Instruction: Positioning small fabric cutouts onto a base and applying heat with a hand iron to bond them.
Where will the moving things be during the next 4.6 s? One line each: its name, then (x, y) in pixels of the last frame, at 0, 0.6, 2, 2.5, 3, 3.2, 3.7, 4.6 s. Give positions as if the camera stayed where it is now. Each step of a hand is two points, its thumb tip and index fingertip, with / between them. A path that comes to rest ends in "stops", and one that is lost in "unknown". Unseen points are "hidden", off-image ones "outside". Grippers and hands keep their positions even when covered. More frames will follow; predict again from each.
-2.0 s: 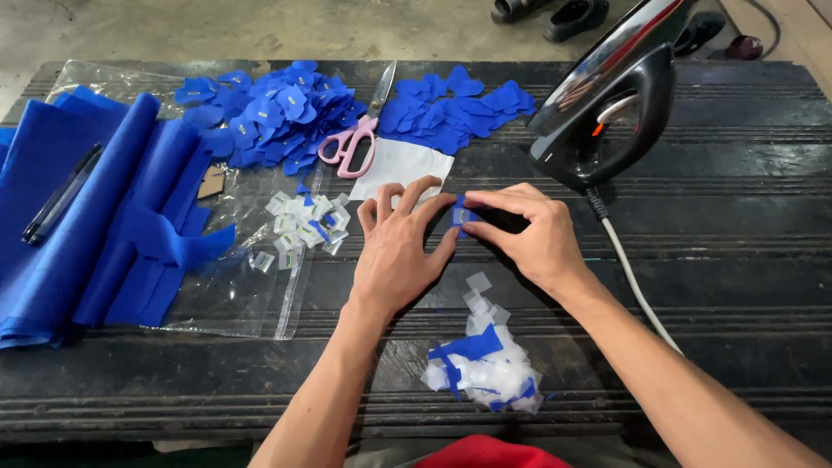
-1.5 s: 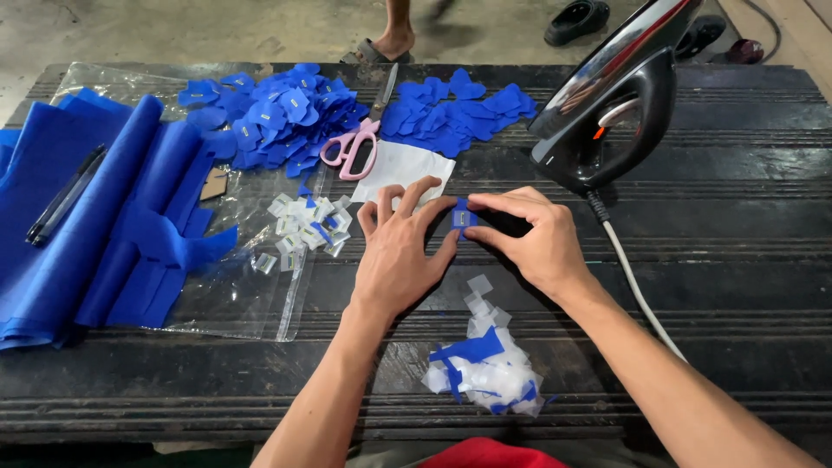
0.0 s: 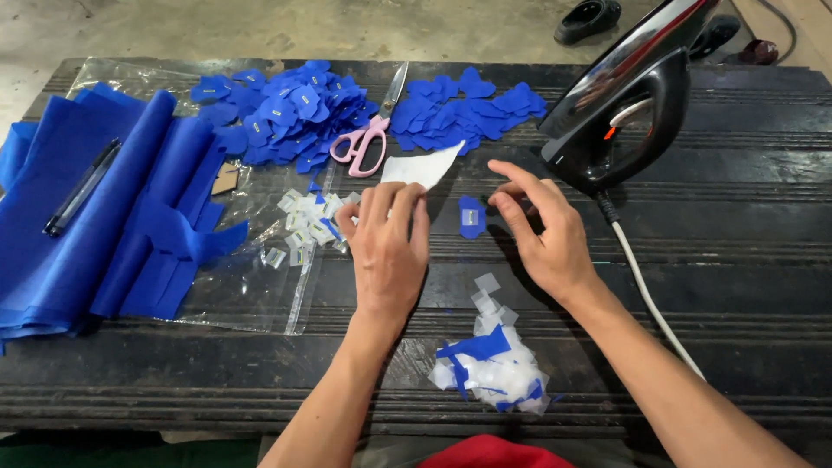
white pressing cloth: (420, 170) (449, 186) (465, 206) (464, 210) (465, 213) stops
left hand: (417, 198)/(422, 193) (457, 221)/(465, 213) (425, 206)/(433, 208) (426, 206)/(430, 208) (426, 206)/(431, 209) (426, 208)/(432, 210) (431, 210)/(436, 211) (436, 212)/(439, 213)
right hand: (500, 197)/(491, 165) (505, 198)/(479, 177) (501, 200)/(491, 198) (494, 204)/(497, 198) (494, 208)/(494, 202) (495, 209)/(496, 201) (498, 203)/(499, 197) (505, 205)/(504, 195)

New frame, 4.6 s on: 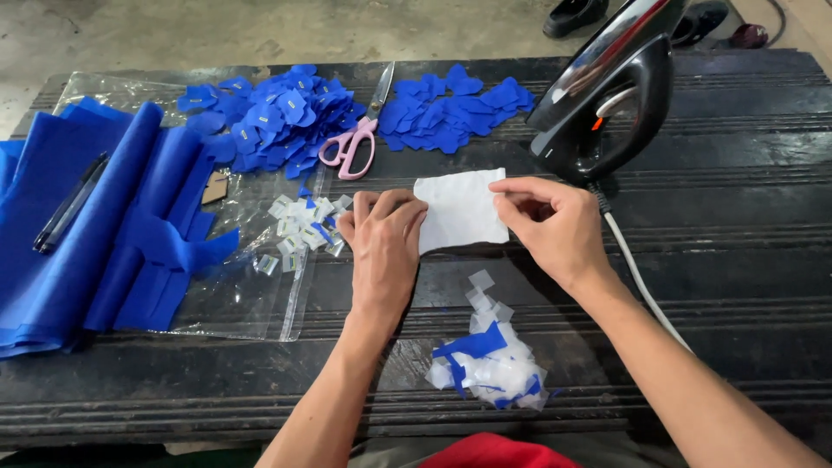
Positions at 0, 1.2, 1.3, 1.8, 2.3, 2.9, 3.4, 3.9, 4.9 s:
black electric iron: (605, 94) (605, 94) (605, 94) (605, 94) (605, 94) (605, 94) (607, 88) (592, 104) (590, 236)
left hand: (425, 211)/(428, 212) (453, 223)/(446, 200) (455, 228)/(444, 206) (462, 238)/(441, 206) (457, 238)/(441, 204) (460, 244)/(439, 201) stops
right hand: (494, 201)/(492, 191) (485, 228)/(495, 207) (486, 228)/(495, 207) (486, 227)/(495, 207) (487, 228)/(494, 206) (530, 204)/(521, 191) (630, 113)/(642, 120) (637, 76)/(645, 102) (542, 214)/(581, 187)

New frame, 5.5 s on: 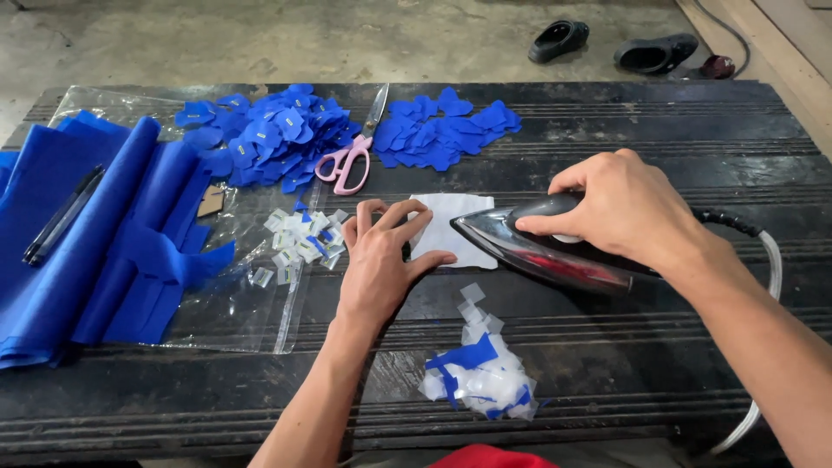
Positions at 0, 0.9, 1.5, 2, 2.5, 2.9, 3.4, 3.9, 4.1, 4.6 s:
black electric iron: (563, 243) (559, 247) (560, 243) (581, 228) (581, 111) stops
left hand: (453, 259)/(432, 224) (452, 260)/(431, 221) (452, 259)/(431, 222) (453, 260)/(430, 224) (452, 259)/(431, 222) (452, 259)/(430, 219) (454, 259)/(431, 219) (469, 275)/(445, 232) (455, 258)/(446, 233) (460, 259)/(441, 240)
right hand: (520, 223)/(555, 194) (519, 234)/(551, 206) (518, 223)/(554, 194) (539, 190)/(581, 181) (625, 88)/(630, 100) (625, 106)/(616, 131) (628, 105)/(621, 128) (604, 178)/(624, 180) (522, 227)/(526, 226) (480, 244)/(477, 240)

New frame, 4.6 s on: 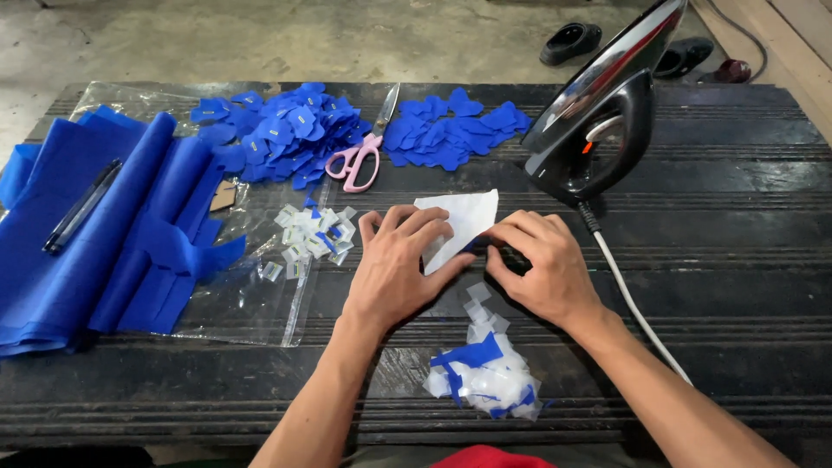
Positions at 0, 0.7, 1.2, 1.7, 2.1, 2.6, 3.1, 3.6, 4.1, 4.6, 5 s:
white pressing cloth: (458, 222) (418, 192) (408, 190) (398, 187) stops
left hand: (468, 259)/(449, 239) (408, 223)/(417, 208) (399, 234)/(398, 202) (417, 228)/(427, 198) (471, 251)/(458, 214) stops
right hand: (487, 244)/(485, 240) (482, 250)/(478, 237) (480, 251)/(477, 238) (476, 248)/(476, 234) (492, 229)/(486, 209) (473, 238)/(471, 224) stops

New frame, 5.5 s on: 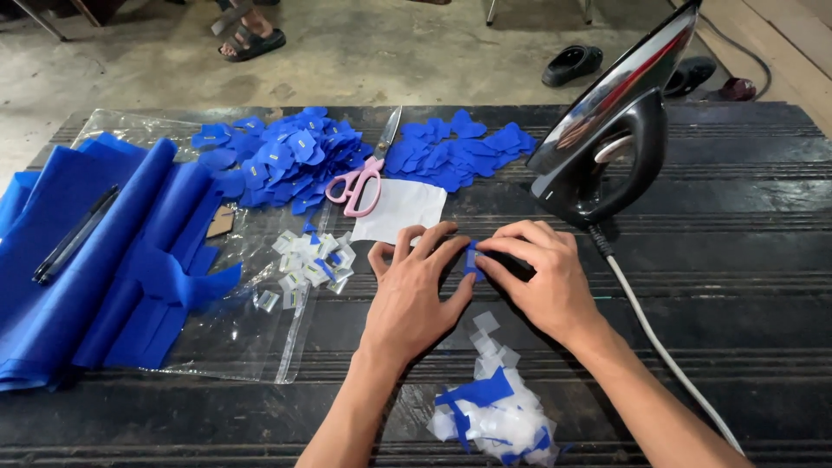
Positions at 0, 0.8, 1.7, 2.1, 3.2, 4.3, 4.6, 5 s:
blue fabric cutout with label: (473, 259) (473, 262) (471, 258) (466, 247) (458, 255) (451, 253) (451, 253) (456, 242)
clear label backing film: (473, 259) (473, 260) (490, 305) (484, 326) hidden hidden hidden hidden
left hand: (469, 278)/(468, 243) (468, 280)/(467, 245) (462, 272)/(462, 250) (458, 259)/(459, 241) (458, 260)/(443, 211) (446, 259)/(421, 201) (449, 262)/(427, 201) (446, 249)/(444, 232)
right hand: (480, 259)/(480, 251) (481, 258)/(481, 253) (497, 299)/(501, 292) (489, 336)/(487, 313) (464, 258)/(469, 231) (462, 264)/(482, 196) (456, 253)/(466, 196) (472, 240)/(471, 208)

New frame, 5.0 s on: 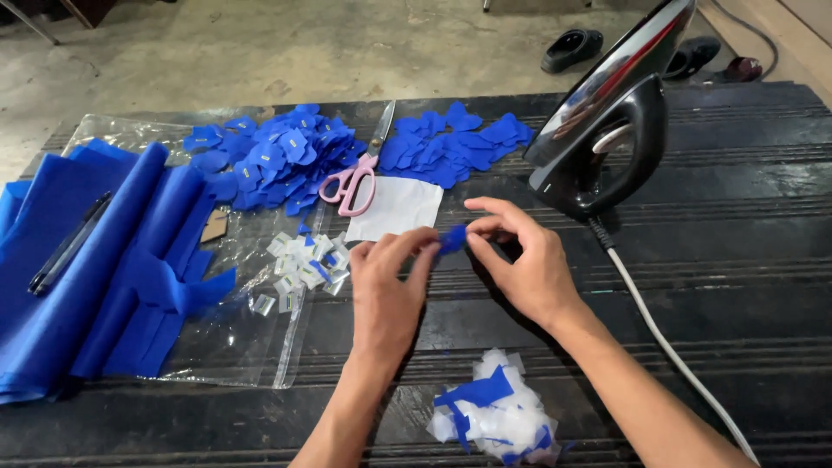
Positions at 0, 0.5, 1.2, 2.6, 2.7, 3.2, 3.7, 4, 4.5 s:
plain blue fabric cutout: hidden hidden (456, 174) (462, 233) (462, 238) (459, 252) stops
left hand: (442, 248)/(439, 231) (258, 142)/(248, 160) (427, 232)/(423, 225) (419, 238)/(424, 226) (418, 239)/(423, 225) (396, 245)/(397, 228) (356, 264)/(342, 254) (353, 262)/(341, 255) (349, 256)/(340, 256)
right hand: (468, 238)/(466, 206) (476, 240)/(464, 218) (454, 209)/(440, 189) (475, 251)/(467, 240) (474, 258)/(466, 247) (476, 267)/(471, 265) (481, 266)/(472, 258) stops

